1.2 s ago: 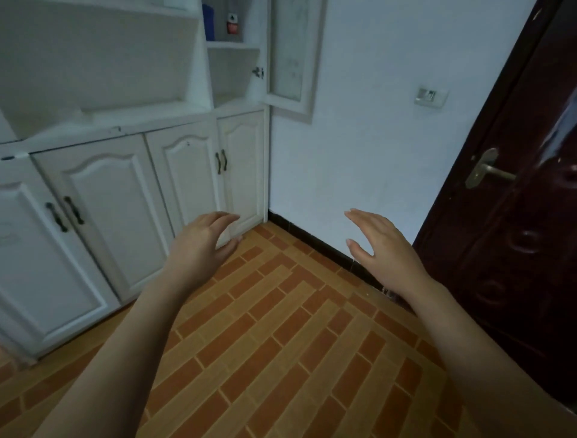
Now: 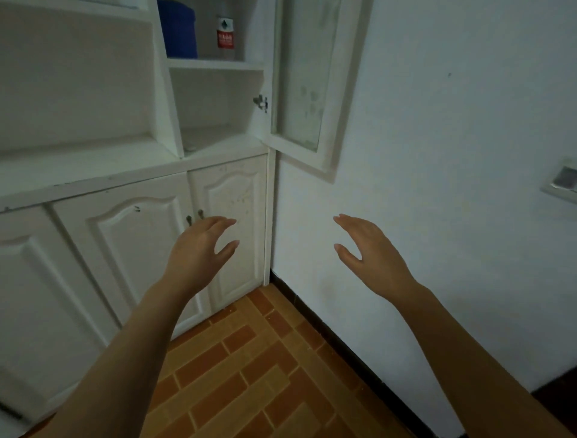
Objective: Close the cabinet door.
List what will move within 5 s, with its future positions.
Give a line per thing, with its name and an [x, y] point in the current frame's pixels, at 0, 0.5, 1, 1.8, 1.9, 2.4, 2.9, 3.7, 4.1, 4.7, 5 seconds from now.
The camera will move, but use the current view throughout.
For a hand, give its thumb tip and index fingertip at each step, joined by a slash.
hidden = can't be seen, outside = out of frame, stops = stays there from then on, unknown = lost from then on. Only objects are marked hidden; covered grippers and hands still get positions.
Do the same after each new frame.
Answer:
white glass-paneled cabinet door: [307, 77] [307, 77] [307, 77] [309, 71] [309, 72] [307, 73] [290, 74] [254, 63] [241, 60] [224, 62] [220, 61]
left hand: [236, 242]/[233, 220] [241, 168]/[241, 155] [241, 161]/[241, 150] [265, 152]/[263, 138] [263, 153]/[261, 139] [258, 160]/[254, 146] [252, 162]/[247, 147] [250, 164]/[239, 134] [230, 162]/[219, 126] [198, 155]/[189, 116] [189, 151]/[179, 113]
right hand: [336, 243]/[335, 214] [309, 169]/[312, 153] [307, 159]/[314, 145] [327, 126]/[339, 110] [329, 123]/[339, 107] [331, 109]/[329, 108] [301, 105]/[304, 90] [245, 101]/[253, 70] [240, 105]/[239, 81] [219, 112]/[216, 88] [213, 114]/[210, 88]

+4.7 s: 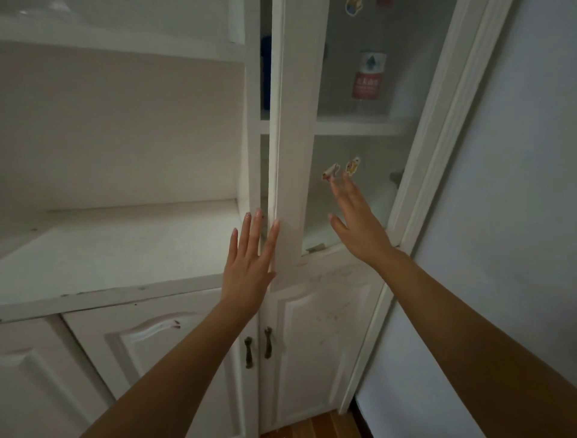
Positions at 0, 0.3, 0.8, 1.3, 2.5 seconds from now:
white glass-paneled cabinet door: [361, 126] [352, 123] stops
left hand: [276, 277]/[274, 219] [266, 260]/[262, 205] [267, 259]/[263, 203] [268, 255]/[263, 202] [267, 246]/[259, 199]
right hand: [329, 212]/[334, 172] [319, 207]/[323, 167] [311, 209]/[322, 168] [305, 213]/[319, 168] [307, 212]/[317, 166]

